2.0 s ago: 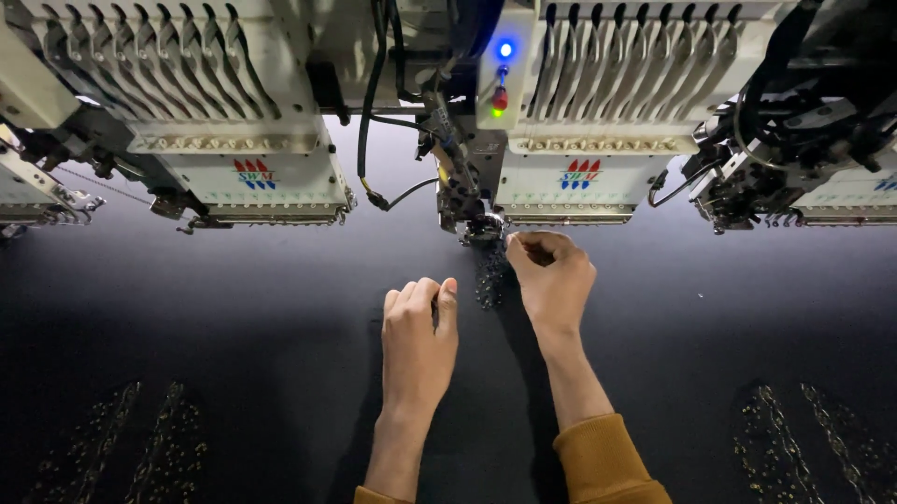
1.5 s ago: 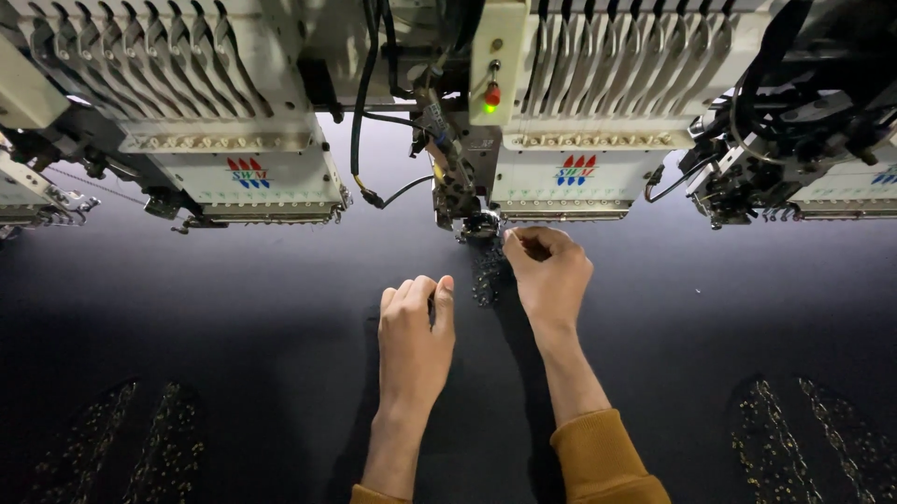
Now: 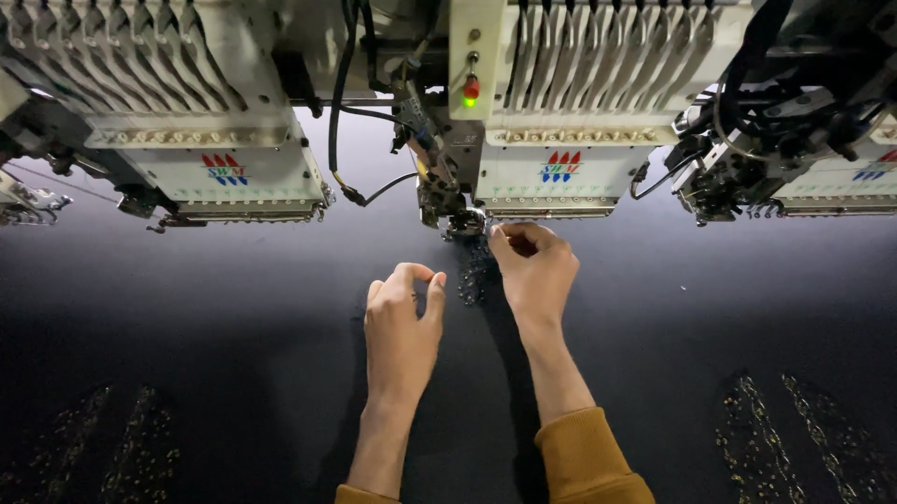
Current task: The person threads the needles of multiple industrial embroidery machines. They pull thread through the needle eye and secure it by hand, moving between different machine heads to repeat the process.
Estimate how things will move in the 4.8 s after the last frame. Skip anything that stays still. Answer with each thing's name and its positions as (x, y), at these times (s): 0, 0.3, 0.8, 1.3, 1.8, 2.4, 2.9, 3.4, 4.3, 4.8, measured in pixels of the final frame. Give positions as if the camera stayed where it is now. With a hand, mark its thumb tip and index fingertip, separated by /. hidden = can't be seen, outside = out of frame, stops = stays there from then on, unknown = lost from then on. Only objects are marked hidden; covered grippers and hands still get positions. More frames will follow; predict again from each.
left hand: (438, 280)/(433, 284) (450, 262)/(458, 235) (471, 237)/(478, 216) (481, 223)/(477, 219) (430, 243)/(432, 235) (418, 271)/(414, 278) (426, 272)/(425, 269) (450, 303)/(454, 299) (466, 317)/(466, 319) (509, 398)/(452, 331)
right hand: (496, 233)/(502, 232) (495, 229)/(501, 228) (498, 229)/(504, 227) (495, 224)/(501, 224) (489, 242)/(495, 232) (507, 242)/(500, 225) (511, 244)/(500, 238) (513, 250)/(496, 230) (515, 214)/(509, 222) (551, 328)/(546, 290)

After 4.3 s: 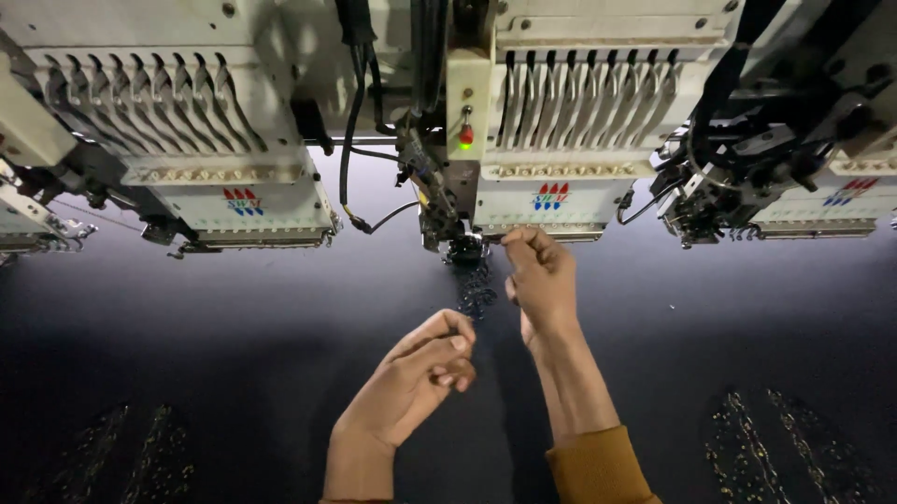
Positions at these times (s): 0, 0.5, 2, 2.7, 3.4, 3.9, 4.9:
left hand: (466, 337)/(466, 340) (508, 415)/(453, 350) unknown
right hand: (512, 239)/(506, 248) (545, 348)/(541, 312) unknown

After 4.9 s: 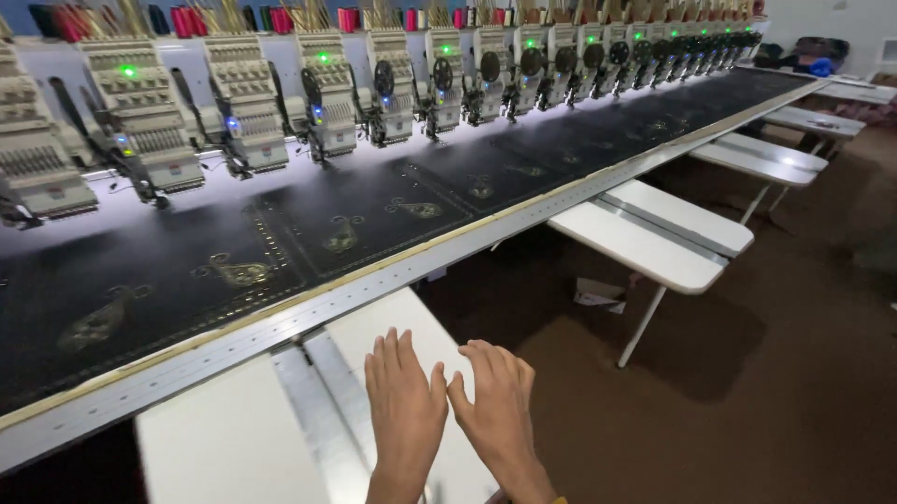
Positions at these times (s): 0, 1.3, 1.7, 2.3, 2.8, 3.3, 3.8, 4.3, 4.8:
left hand: (435, 365)/(405, 333) (496, 168)/(482, 158) (443, 169)/(433, 163) (397, 182)/(388, 177) (374, 169)/(375, 174) (373, 165)/(374, 169) (376, 157)/(380, 164) (363, 176)/(363, 182) (342, 169)/(334, 166)
right hand: (457, 375)/(458, 351) (506, 163)/(502, 155) (451, 166)/(445, 160) (402, 186)/(401, 178) (389, 170)/(388, 164) (390, 167)/(387, 162) (391, 167)/(388, 164) (389, 172)/(387, 166) (365, 177)/(368, 166)

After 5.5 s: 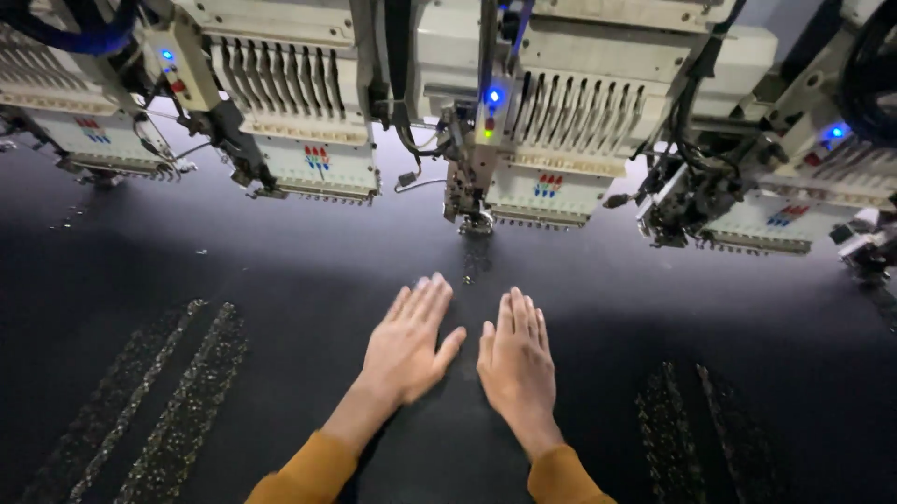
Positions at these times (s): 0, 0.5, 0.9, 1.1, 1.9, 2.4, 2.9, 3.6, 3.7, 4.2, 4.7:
loose pale thread strand: hidden hidden hidden hidden (283, 289) (283, 289) (298, 284) (287, 281) (297, 285) (296, 288) (304, 275)
left hand: (459, 329)/(444, 283) (457, 409)/(426, 349) (398, 337)/(351, 300) (355, 323)/(307, 290) (413, 382)/(386, 319) (389, 380)/(361, 328) (283, 292)/(280, 293) (271, 290)/(270, 295) (278, 289)/(275, 296) (294, 292)/(292, 281) (283, 280)/(278, 280)
right hand: (485, 328)/(505, 296) (507, 345)/(495, 310) (426, 417)/(440, 375) (425, 415)/(438, 372) (475, 396)/(494, 362) (466, 418)/(476, 379) (387, 410)/(399, 367) (366, 414)/(384, 367) (366, 414)/(378, 365) (338, 394)/(346, 346) (332, 394)/(343, 346)

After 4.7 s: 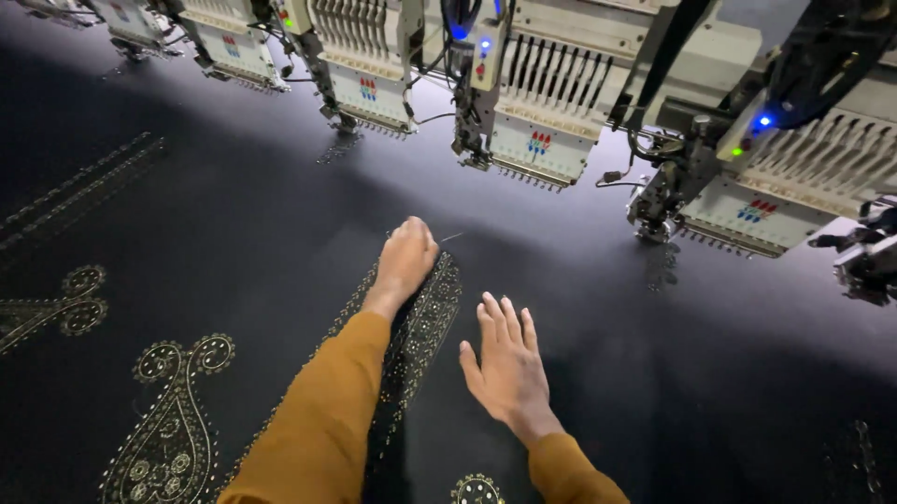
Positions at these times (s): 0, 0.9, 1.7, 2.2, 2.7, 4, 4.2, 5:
loose pale thread strand: (450, 238) (447, 232) (459, 286) (467, 325) (467, 325) hidden hidden hidden
left hand: (428, 238)/(423, 237) (434, 234)/(428, 233) (447, 260)/(433, 245) (421, 256)/(429, 244) (460, 285)/(455, 291) (541, 357)/(514, 302) (653, 410)/(635, 345) (513, 391)/(450, 350)
right hand: (465, 344)/(480, 307) (461, 340)/(470, 311) (492, 329)/(484, 306) (559, 356)/(534, 335) (557, 363)/(530, 334) (702, 441)/(735, 416) (712, 472)/(737, 439) (695, 467)/(712, 435)

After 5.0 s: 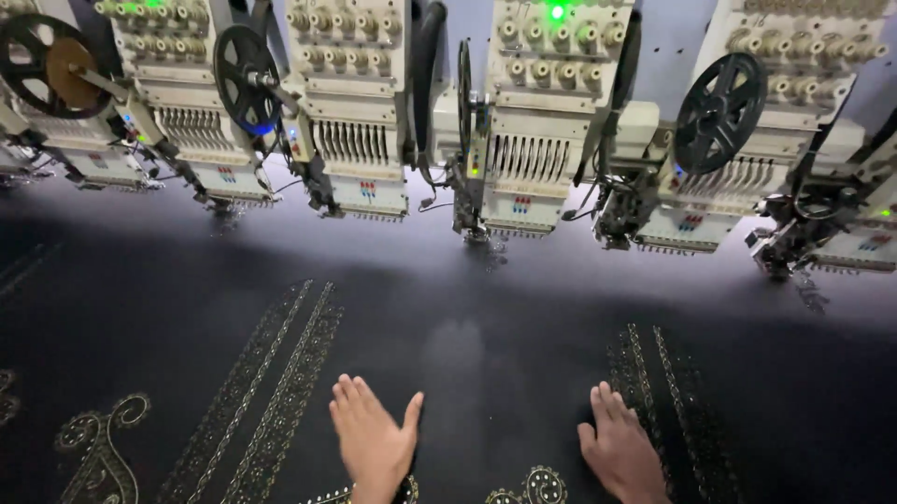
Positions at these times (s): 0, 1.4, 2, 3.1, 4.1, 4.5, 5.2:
left hand: (422, 398)/(359, 377) (446, 480)/(458, 472) outside unknown
right hand: (584, 416)/(595, 387) outside outside unknown

